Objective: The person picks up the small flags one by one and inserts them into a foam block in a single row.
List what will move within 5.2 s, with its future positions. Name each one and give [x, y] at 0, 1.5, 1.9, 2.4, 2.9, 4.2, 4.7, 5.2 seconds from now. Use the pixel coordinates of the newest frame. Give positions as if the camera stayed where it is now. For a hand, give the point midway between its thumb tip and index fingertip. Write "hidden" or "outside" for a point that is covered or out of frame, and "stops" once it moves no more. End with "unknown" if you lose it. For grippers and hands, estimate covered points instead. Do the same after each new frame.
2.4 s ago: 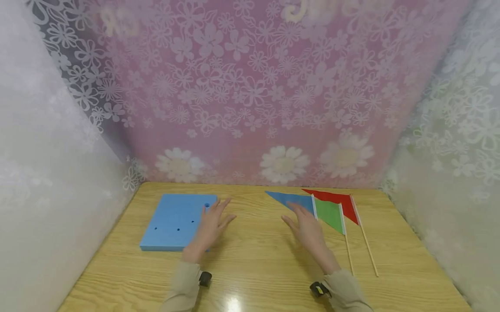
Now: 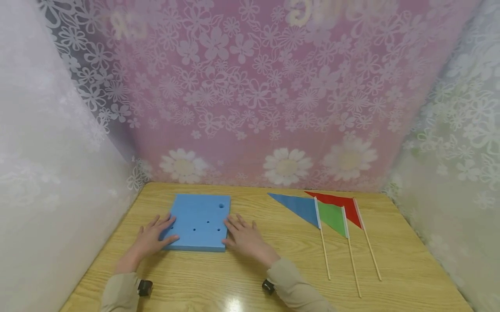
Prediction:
blue foam block: [197, 223] [233, 222] [244, 224] [259, 225] [268, 229] stops
left hand: [183, 226] [216, 227] unknown
right hand: [228, 230] [265, 229] [276, 231] [291, 234] [300, 239] [329, 222] [329, 239] [331, 237]

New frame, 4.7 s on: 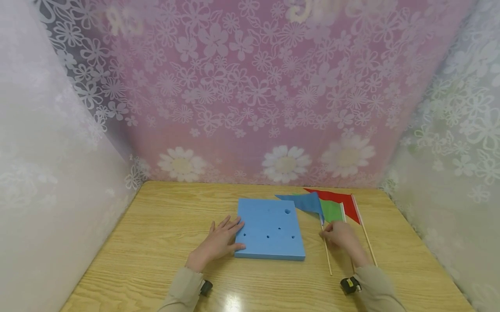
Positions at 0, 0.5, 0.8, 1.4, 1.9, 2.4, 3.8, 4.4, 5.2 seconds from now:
small blue flag: [315, 206] [313, 205] [313, 202] [314, 195] [306, 184] [279, 173] [246, 176] [245, 184] [245, 187]
right hand: [328, 236] [331, 234] [332, 229] [329, 219] [315, 205] [286, 197] [249, 200] [248, 207] [249, 211]

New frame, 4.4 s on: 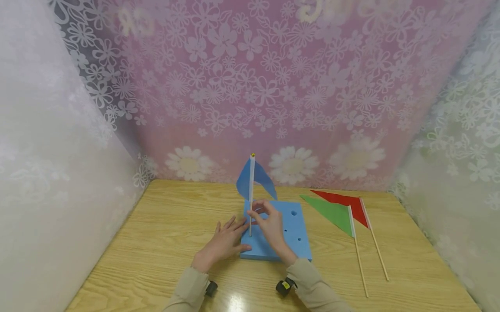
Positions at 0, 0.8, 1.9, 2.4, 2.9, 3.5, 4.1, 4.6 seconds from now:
small green flag: [344, 219] [344, 219] [344, 219] [344, 219] [344, 219] [345, 220] [345, 215] [338, 204]
right hand: [254, 208] [255, 212] [324, 206] [360, 218] [364, 232] [360, 244] [360, 237] [349, 226]

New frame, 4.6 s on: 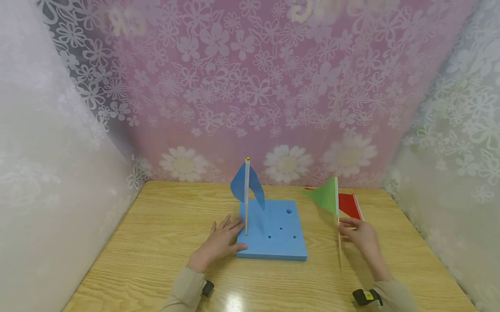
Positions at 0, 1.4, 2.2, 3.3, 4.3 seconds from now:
small green flag: [330, 200] [290, 168] [270, 175] [271, 182] [273, 180]
right hand: [343, 223] [292, 193] [276, 200] [275, 207] [276, 206]

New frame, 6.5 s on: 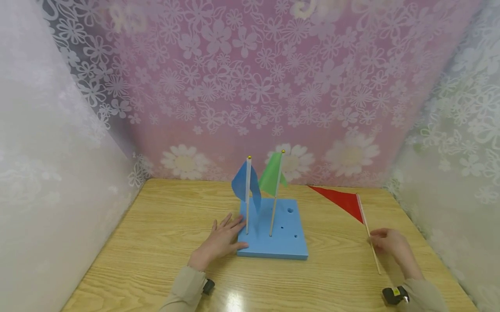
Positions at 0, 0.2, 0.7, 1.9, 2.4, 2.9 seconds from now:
small red flag: [352, 206] [352, 206] hidden [321, 175] [308, 166] [299, 172]

